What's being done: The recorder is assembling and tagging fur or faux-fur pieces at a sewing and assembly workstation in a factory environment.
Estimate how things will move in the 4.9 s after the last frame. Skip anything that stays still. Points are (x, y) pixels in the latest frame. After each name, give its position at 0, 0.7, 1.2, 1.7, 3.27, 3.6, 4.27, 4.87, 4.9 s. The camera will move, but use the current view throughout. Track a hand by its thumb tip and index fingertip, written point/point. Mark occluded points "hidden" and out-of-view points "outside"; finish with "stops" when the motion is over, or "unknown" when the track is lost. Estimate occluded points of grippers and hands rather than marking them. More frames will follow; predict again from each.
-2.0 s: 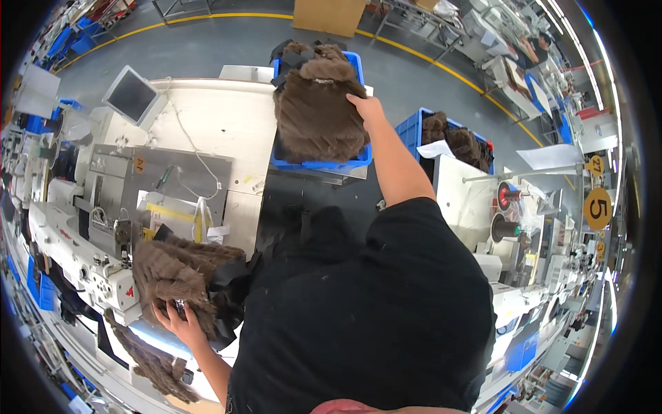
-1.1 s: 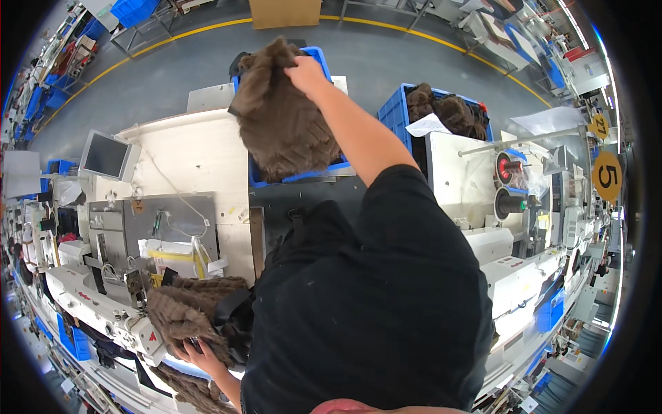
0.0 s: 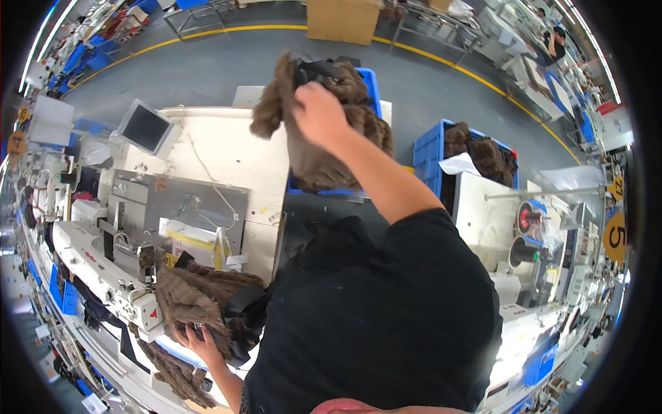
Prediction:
brown fur bag panel with black straps: (302, 124) (252, 197) (256, 203) (262, 205) (201, 326) (199, 303) (205, 316) (188, 306) (188, 306)
left hand: (201, 328)/(186, 322) (209, 327)/(192, 322) (211, 329)/(194, 324) (212, 329)/(195, 324) (215, 312)/(199, 307) (216, 302)/(193, 296) (193, 356)/(173, 351) (211, 320)/(184, 318) (211, 321)/(184, 319)
right hand: (297, 110)/(301, 105) (271, 171)/(270, 164) (263, 174)/(261, 165) (245, 168)/(233, 159) (141, 314)/(131, 311) (160, 298)/(157, 293) (166, 295)/(162, 293) (229, 213)/(231, 206) (249, 199)/(251, 193)

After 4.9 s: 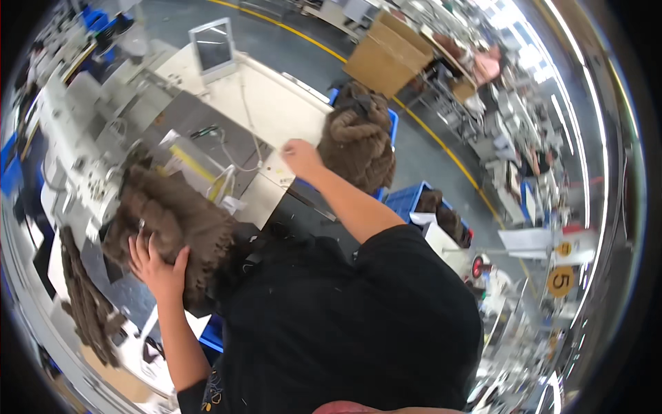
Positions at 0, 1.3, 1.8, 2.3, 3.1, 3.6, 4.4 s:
brown fur bag panel with black straps: (357, 150) (349, 162) (353, 158) (342, 125) (361, 147) (351, 147) (348, 146)
left hand: (183, 249)/(154, 232) (158, 245)/(125, 230) (163, 247)/(131, 229) (170, 247)/(137, 229) (168, 247)/(136, 229) (178, 239)/(144, 226) (176, 240)/(144, 229)
right hand: (281, 153)/(283, 150) (382, 156)/(383, 160) (371, 147)/(368, 149) (353, 137)/(354, 126) (340, 170)/(344, 167) (318, 158)/(322, 154) (332, 120)/(327, 127)

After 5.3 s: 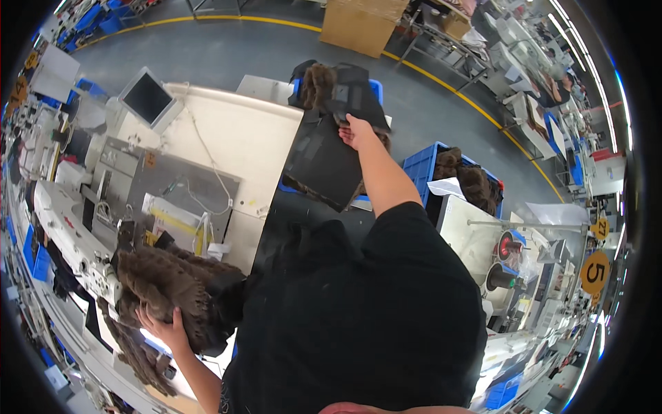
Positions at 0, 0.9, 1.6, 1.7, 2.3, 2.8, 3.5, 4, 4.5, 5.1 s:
brown fur bag panel with black straps: (323, 166) (330, 152) (274, 212) (248, 242) (163, 298) (166, 276) (154, 284) (154, 302) (162, 288) (165, 294)
left hand: (174, 307)/(144, 303) (183, 304)/(154, 297) (183, 299)/(154, 290) (184, 297)/(154, 289) (179, 295)/(145, 284) (172, 297)/(142, 286) (167, 305)/(150, 294) (136, 322)/(112, 309) (167, 302)/(143, 280) (161, 315)/(141, 297)
right hand: (346, 116)/(342, 126) (335, 168)/(335, 167) (263, 166)/(249, 169) (214, 216)/(211, 215) (130, 323)/(125, 326) (157, 267)/(153, 241) (154, 271)/(140, 258) (161, 279)/(150, 269) (171, 277)/(173, 264) (336, 139)/(354, 125)

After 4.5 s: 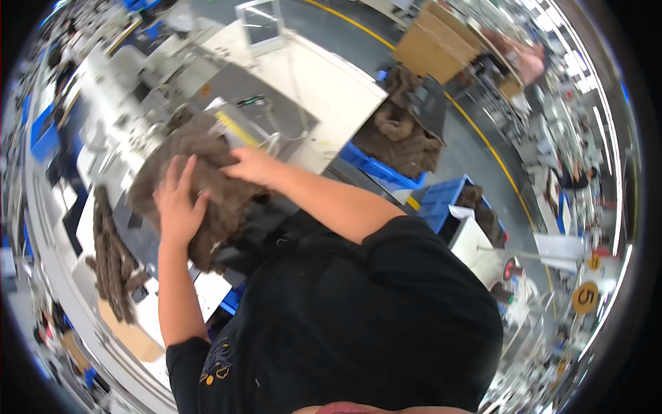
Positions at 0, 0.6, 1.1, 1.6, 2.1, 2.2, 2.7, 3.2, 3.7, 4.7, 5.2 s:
brown fur bag panel with black straps: (426, 103) (426, 103) (422, 81) (325, 112) (332, 119) stops
brown fur bag panel with black straps: (398, 140) (398, 140) (398, 140) (398, 140) (398, 140) (398, 140) (399, 134) (400, 133) (407, 123) (410, 79) (322, 80)
left hand: (204, 196)/(193, 159) (187, 208)/(173, 180) (181, 209)/(163, 182) (182, 209)/(160, 186) (176, 210)/(155, 186) (176, 209)/(155, 186) (176, 209)/(153, 187) (173, 211)/(150, 189) (178, 207)/(155, 184) (195, 206)/(183, 168) (214, 192)/(193, 159)
right hand: (222, 172)/(225, 164) (400, 126)/(417, 122) (428, 76)/(429, 73) (341, 90)/(334, 89) (404, 107)/(406, 112) (409, 121)/(413, 128) (405, 127)/(410, 124) (390, 123)/(392, 117) (411, 117)/(416, 115) (435, 77)/(430, 69) (372, 21)/(331, 16)

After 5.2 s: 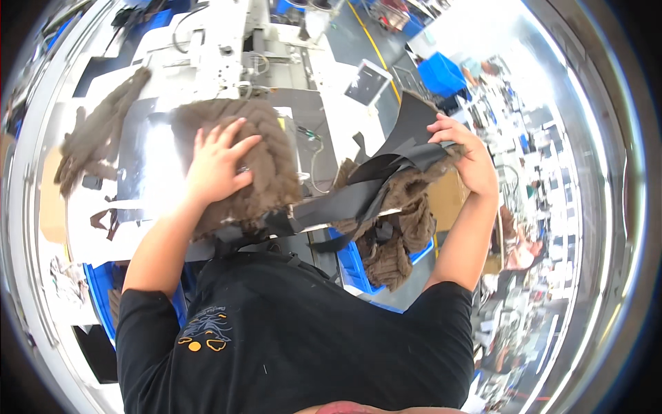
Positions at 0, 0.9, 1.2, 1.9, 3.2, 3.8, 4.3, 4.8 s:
brown fur bag panel with black straps: (403, 176) (324, 94) (236, 144) (234, 151) (226, 171) stops
white fabric ribbon: (129, 204) (129, 204) (129, 204) (129, 204) (150, 205) (146, 203) (138, 68) (305, 126)
left hand: (244, 174)/(255, 137) (263, 167)/(266, 131) (207, 125)/(210, 106) (209, 140)/(239, 119) (130, 203)/(132, 213) (103, 192)/(107, 193) (210, 81)/(221, 92) (282, 149)/(273, 157)
right hand: (450, 161)/(434, 140) (378, 4)/outside (240, 59)/(226, 58) (228, 127)/(237, 111) (214, 166)/(232, 97) (205, 178)/(224, 115) (200, 176)/(223, 125) (305, 166)/(308, 163)

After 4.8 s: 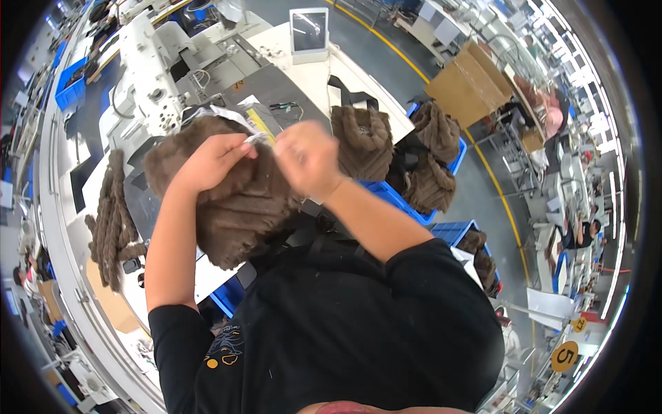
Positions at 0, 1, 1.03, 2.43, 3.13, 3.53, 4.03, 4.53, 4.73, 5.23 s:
white fabric ribbon: (240, 122) (260, 119) (260, 120) (260, 168) (236, 145) (242, 147) (235, 155) (218, 152) (207, 161) (208, 150)
left hand: (249, 147)/(249, 158) (241, 132)/(242, 146) (242, 132)/(243, 146) (241, 137)/(245, 143) (249, 156)/(254, 149) (252, 165)/(258, 160) (246, 168)/(251, 163) (224, 158)/(226, 159) (206, 171)/(211, 177) (204, 163)/(218, 179)
right hand: (277, 150)/(279, 145) (311, 101)/(312, 115) (312, 96)/(313, 110) (272, 185)/(276, 183) (252, 153)/(256, 151) (251, 129)/(247, 140) (287, 111)/(286, 121) (277, 144)/(291, 144) (284, 150)/(297, 150) (279, 110)/(287, 123)

